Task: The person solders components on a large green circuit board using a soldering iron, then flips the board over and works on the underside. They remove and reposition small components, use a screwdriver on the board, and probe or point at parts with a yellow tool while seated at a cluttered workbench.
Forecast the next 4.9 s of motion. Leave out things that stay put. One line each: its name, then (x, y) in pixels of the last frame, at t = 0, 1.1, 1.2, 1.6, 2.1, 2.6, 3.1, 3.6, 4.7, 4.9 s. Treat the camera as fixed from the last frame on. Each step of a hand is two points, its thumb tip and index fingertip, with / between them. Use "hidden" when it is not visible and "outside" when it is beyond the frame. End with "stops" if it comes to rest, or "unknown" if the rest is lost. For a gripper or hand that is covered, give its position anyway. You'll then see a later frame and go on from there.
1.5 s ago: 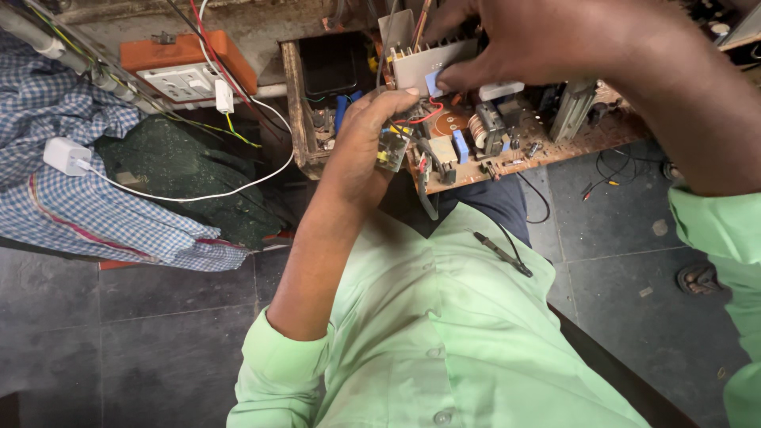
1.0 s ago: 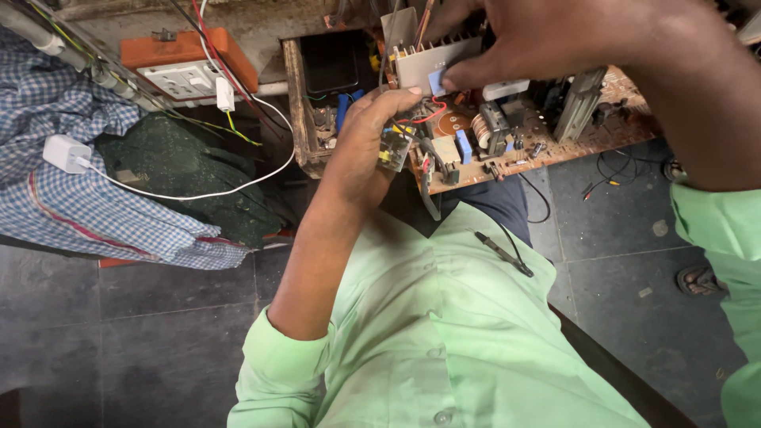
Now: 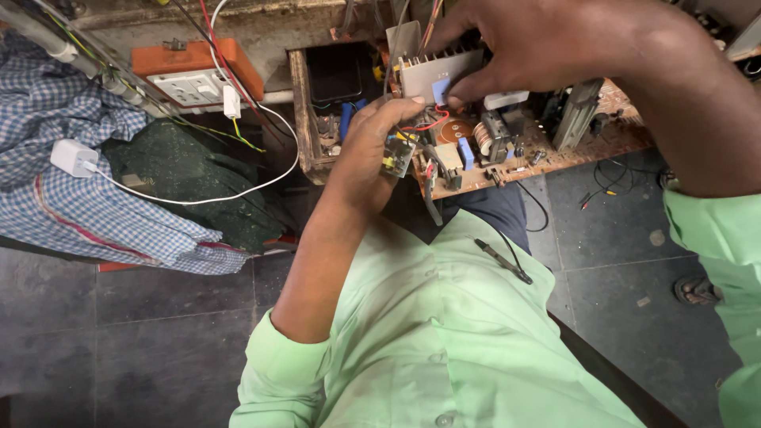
large brown circuit board: (554, 102) (554, 120) stops
small circuit module with yellow parts: (398, 153) (390, 187) (390, 184) (391, 172) (383, 156) (403, 153) (405, 159) (414, 162) (396, 148) (393, 148)
left hand: (412, 102)/(427, 101) (397, 156)/(397, 143) (400, 166)/(395, 144) (404, 186)/(396, 149) (386, 176)/(383, 142) (423, 172)/(396, 140) (406, 184)/(400, 124) (410, 176)/(413, 135) (401, 157)/(394, 136) (400, 161)/(390, 138)
right hand: (454, 105)/(437, 48) (517, 194)/(509, 189) (519, 221)/(515, 214) (516, 227)/(514, 219) (508, 244)/(502, 231) (456, 172)/(449, 143) (451, 170)/(426, 132) (454, 159)/(450, 141) (585, 115)/(579, 101) outside

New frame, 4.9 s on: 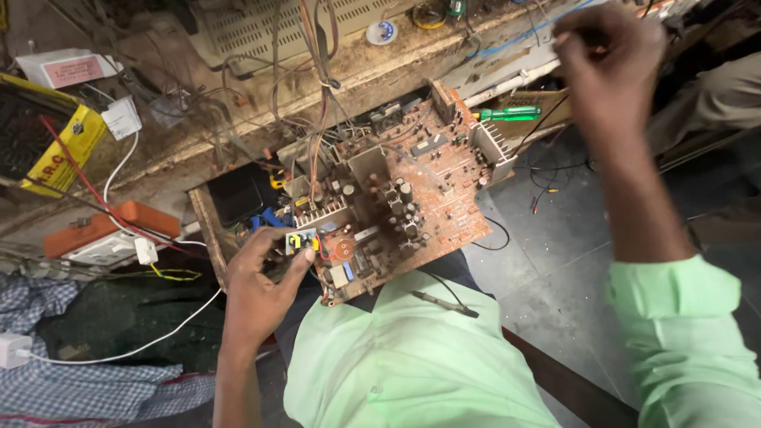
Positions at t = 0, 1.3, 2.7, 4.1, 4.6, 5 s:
long yellow screwdriver with green handle: (507, 114) (514, 150) (531, 137) (584, 54) (584, 53) (606, 78)
left hand: (308, 253)/(294, 235) (273, 181)/(293, 203) (290, 208)/(293, 205) (283, 210)/(286, 206) (269, 208)/(270, 204) (309, 218)/(321, 200)
right hand: (562, 41)/(554, 37) (513, 164)/(492, 133) (524, 188)/(522, 179) (598, 102)/(607, 75) (597, 100)/(603, 75) (628, 140)/(632, 106)

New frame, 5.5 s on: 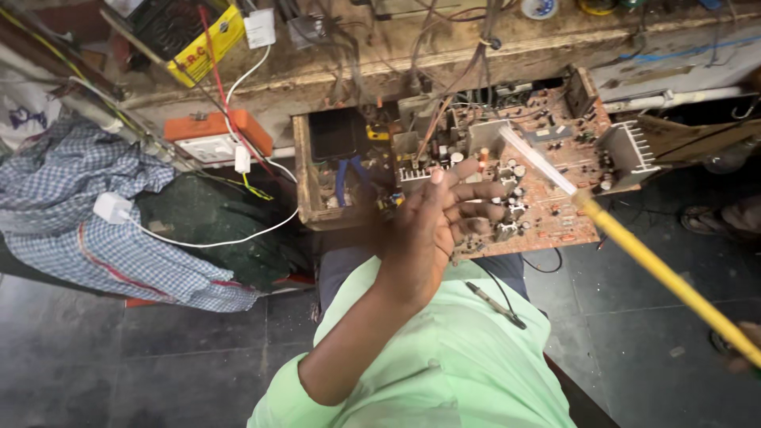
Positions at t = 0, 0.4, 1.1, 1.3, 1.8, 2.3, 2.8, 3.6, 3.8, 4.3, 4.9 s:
large brown circuit board: (514, 169) (514, 169) (514, 169) (514, 169) (514, 169) (514, 169) (501, 172) (508, 146) (489, 124) (501, 110) (488, 121)
small circuit module with yellow parts: (401, 200) (401, 200) (401, 200) (401, 200) (401, 200) (401, 200) (401, 200) (401, 200) (401, 200) (401, 200) (414, 188)
long yellow screwdriver with green handle: (672, 281) (611, 311) (567, 334) (553, 340) (521, 320) (622, 241) (662, 158) (716, 94) (676, 60) (628, 119) (621, 138)
left hand: (439, 176)/(479, 166) (433, 192)/(446, 182) (394, 235)/(390, 220) (396, 238)/(398, 235) (407, 236)/(407, 235) (369, 170)/(373, 170) (391, 155)/(382, 189) (376, 161)/(375, 176) (366, 142)/(367, 154) (370, 137)/(373, 150) (384, 208)/(371, 179)
right hand: (696, 336)/(684, 294) (694, 386)/(673, 339) (649, 397)/(612, 348) (633, 404)/(593, 350) (558, 353)/(542, 337) (627, 288)/(621, 271) (644, 168)/(632, 185) (676, 115)/(663, 127) (641, 86)/(630, 94) (631, 76)/(640, 94) (626, 98)/(626, 114)

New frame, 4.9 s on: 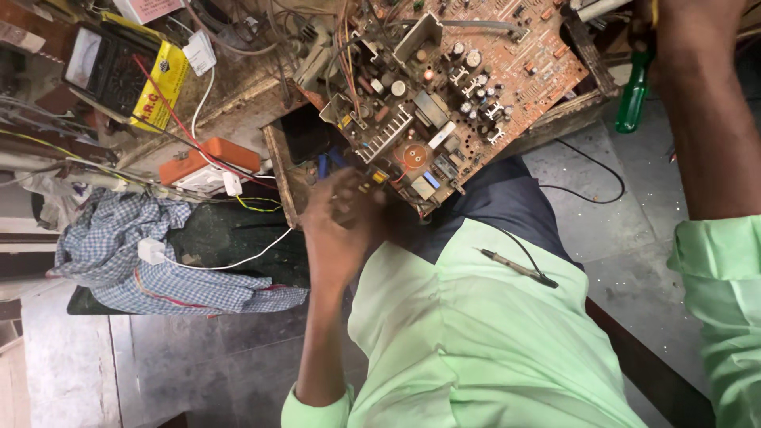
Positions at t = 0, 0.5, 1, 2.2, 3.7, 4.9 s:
small circuit module with yellow parts: (372, 181) (371, 188) (355, 194) (393, 172) (412, 150) (393, 149)
long yellow screwdriver with green handle: (649, 30) (740, 121) (757, 122) (480, 248) (480, 241) (491, 242)
left hand: (373, 195)/(352, 170) (372, 198)/(362, 184) (360, 198)/(347, 181) (378, 188)/(364, 170) (385, 184)/(384, 163) (386, 186)/(383, 173)
right hand: outside (715, 32)/(712, 37) (718, 92)/(705, 77) (496, 268)/(496, 275) (488, 261)/(479, 259) (497, 259)/(495, 262)

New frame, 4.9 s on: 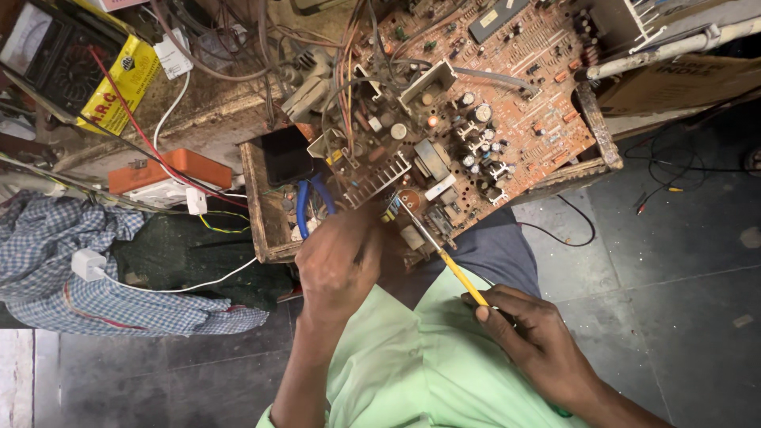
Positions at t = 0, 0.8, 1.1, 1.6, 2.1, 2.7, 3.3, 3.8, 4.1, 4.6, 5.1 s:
small circuit module with yellow parts: (391, 209) (389, 207) (390, 205) (371, 209) (370, 204) (377, 199) stops
long yellow screwdriver with green handle: (473, 292) (471, 291) (470, 289) (468, 294) (455, 297) (452, 293) (455, 295) (448, 291) (444, 289) (447, 284) (438, 276)
left hand: (371, 226)/(370, 214) (371, 223)/(366, 217) (371, 224)/(367, 210) (368, 215)/(356, 206) (359, 215)/(340, 202) (362, 213)/(347, 198) stops
right hand: (479, 313)/(475, 314) (479, 313)/(474, 313) (477, 311)/(472, 308) (476, 316)/(472, 309) (467, 320)/(460, 306) (469, 331)/(463, 287) (462, 313)/(460, 309) (460, 297)/(460, 324) (448, 301)/(453, 312) (450, 292)/(453, 300) (443, 283)/(446, 300)

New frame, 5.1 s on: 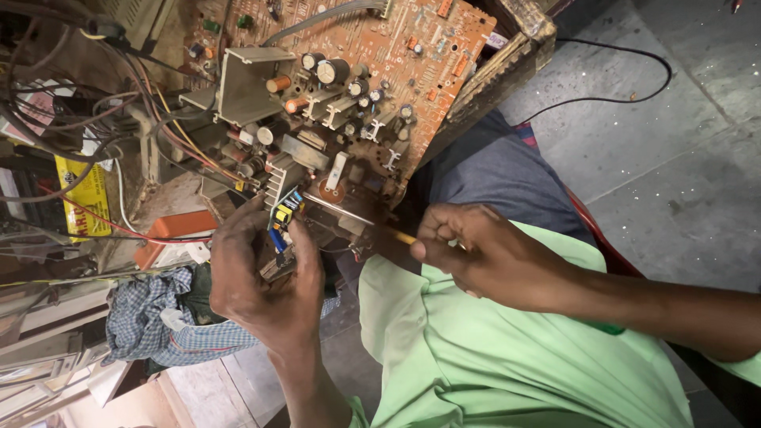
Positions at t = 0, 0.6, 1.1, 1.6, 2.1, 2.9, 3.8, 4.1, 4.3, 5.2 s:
long yellow screwdriver with green handle: (411, 241) (442, 252) (441, 253) (439, 265) (436, 280) (502, 231) (550, 175) (543, 178) (544, 176) (497, 207)
left hand: (292, 218)/(267, 215) (293, 218)/(268, 215) (292, 215)/(259, 208) (282, 228)/(236, 225) (373, 262)/(377, 263) (414, 222)/(414, 233) (340, 196)/(239, 194) (352, 187)/(235, 192) (365, 182)/(268, 161) (344, 187)/(286, 174)
right hand: (415, 250)/(432, 261) (410, 241)/(422, 257) (405, 234)/(417, 253) (401, 242)/(408, 261) (399, 256)/(399, 266) (572, 243)/(563, 239) (571, 228)/(585, 243) (561, 225)/(580, 240) (560, 222)/(584, 239) (512, 237)/(529, 257)

